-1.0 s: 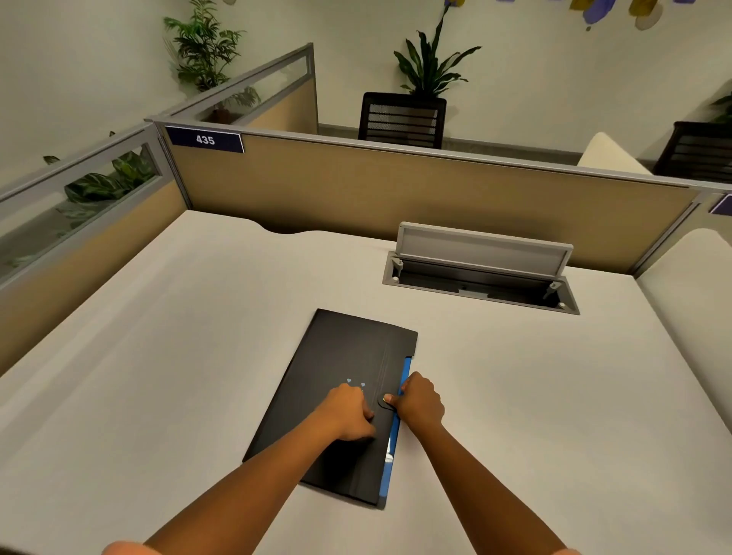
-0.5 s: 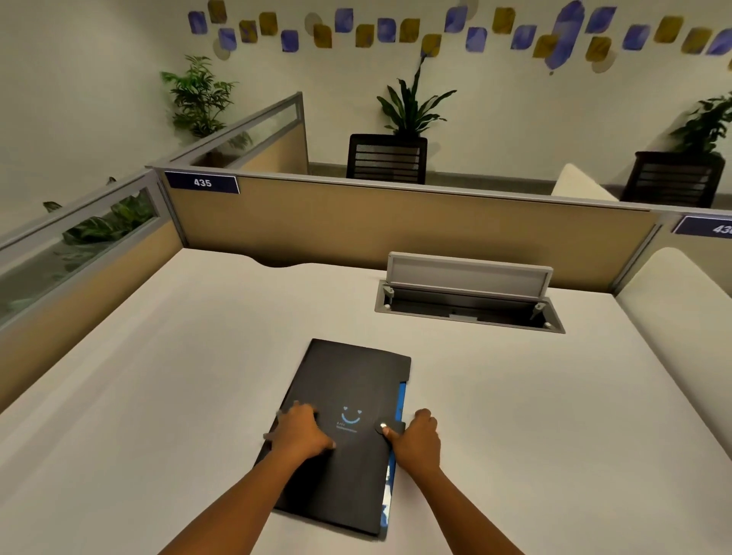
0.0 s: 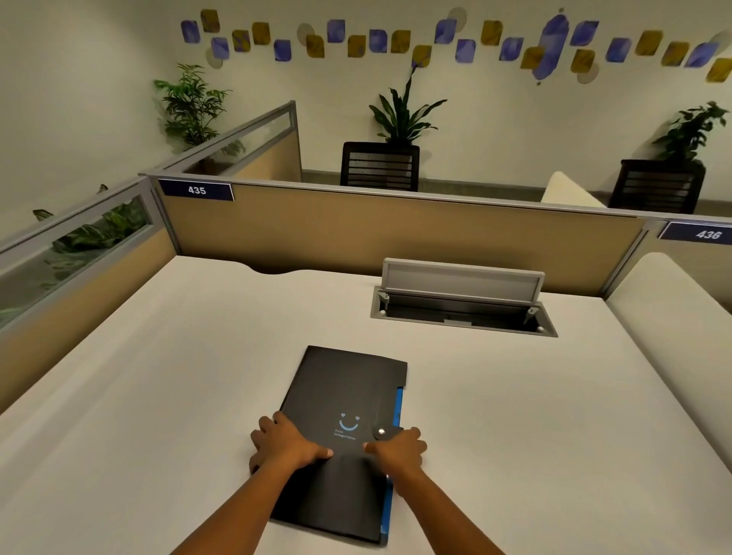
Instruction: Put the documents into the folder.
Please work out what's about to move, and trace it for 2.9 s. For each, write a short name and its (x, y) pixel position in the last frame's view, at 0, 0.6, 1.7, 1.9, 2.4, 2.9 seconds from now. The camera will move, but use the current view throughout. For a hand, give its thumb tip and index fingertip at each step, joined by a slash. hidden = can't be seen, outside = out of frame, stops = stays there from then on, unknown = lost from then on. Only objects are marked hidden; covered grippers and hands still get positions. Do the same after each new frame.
black folder with blue smiley face: (336, 431) (339, 423) (319, 325) (313, 321) (324, 312) (326, 308)
left hand: (333, 451)/(278, 418) (336, 442)/(280, 415) (295, 348)/(275, 351) (292, 340)/(266, 339) (305, 340)/(281, 321) (324, 343)/(297, 328)
right hand: (363, 442)/(403, 432) (365, 448)/(373, 435) (343, 352)/(363, 333) (335, 355)/(358, 332) (341, 343)/(360, 327) (331, 346)/(342, 332)

